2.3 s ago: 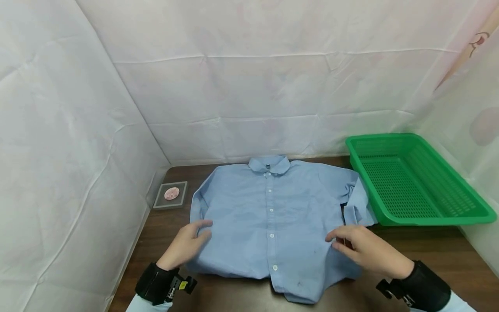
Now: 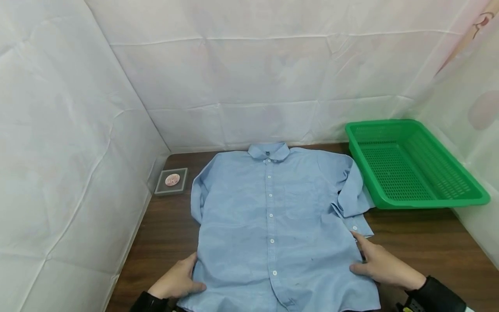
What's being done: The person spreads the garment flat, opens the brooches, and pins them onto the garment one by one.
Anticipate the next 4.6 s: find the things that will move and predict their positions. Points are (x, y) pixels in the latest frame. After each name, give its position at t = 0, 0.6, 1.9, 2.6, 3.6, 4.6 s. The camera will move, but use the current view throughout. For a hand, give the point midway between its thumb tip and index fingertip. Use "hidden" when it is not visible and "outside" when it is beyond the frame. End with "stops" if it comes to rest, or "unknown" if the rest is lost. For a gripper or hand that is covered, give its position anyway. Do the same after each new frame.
left hand: (199, 268) (234, 208) (235, 201) (273, 209) unknown
right hand: (350, 247) (316, 204) (311, 195) (343, 217) (343, 216) (391, 122)

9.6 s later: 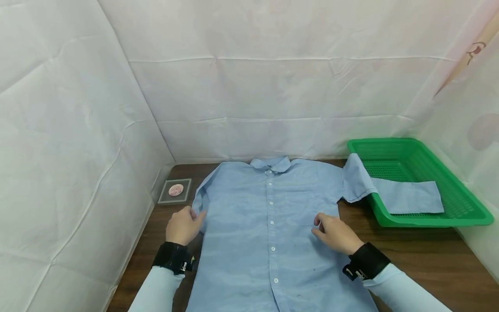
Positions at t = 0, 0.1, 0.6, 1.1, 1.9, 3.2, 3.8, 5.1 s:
left hand: (198, 219) (197, 224) (200, 235) (190, 226) (162, 186) (185, 225) (157, 202) (177, 264)

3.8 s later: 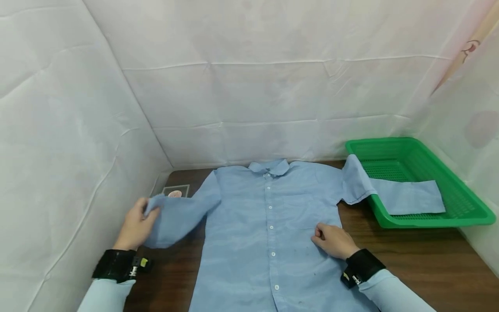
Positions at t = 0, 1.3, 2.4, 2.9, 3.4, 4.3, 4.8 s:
left hand: (154, 209) (176, 272) (168, 310) (170, 311) (171, 235) (166, 208) (171, 206)
right hand: (315, 241) (316, 241) (321, 250) (321, 252) (314, 241) (272, 236) (259, 240)

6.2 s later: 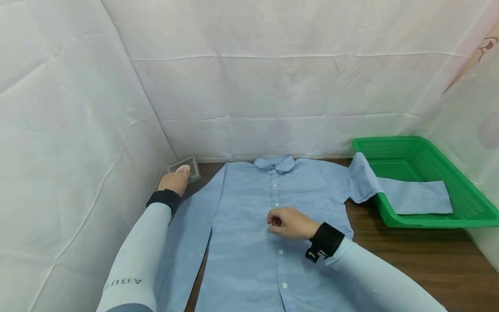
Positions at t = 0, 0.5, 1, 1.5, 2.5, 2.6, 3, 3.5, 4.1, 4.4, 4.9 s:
gray-framed clear case with pink brooch: (184, 171) (217, 169) (245, 179) (266, 198) (281, 205) (283, 203) (278, 203) (270, 205) (270, 210) stops
left hand: (182, 178) (217, 174) (243, 190) (265, 209) (264, 208) (258, 205) (269, 207) (266, 205) (269, 209) (271, 211) (271, 213)
right hand: (268, 230) (271, 222) (270, 214) (277, 200) (291, 198) (293, 196) (290, 195) (281, 204) (277, 219) (275, 223) (272, 226)

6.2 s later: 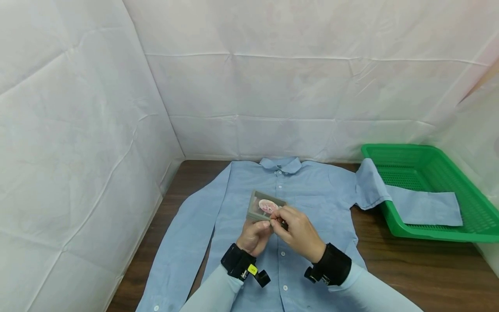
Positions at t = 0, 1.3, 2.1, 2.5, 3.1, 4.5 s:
gray-framed clear case with pink brooch: (267, 209) (275, 213) (277, 218) (280, 215) (285, 209) (284, 207)
right hand: (271, 224) (277, 226) (284, 224) (297, 196) (305, 176) (299, 205)

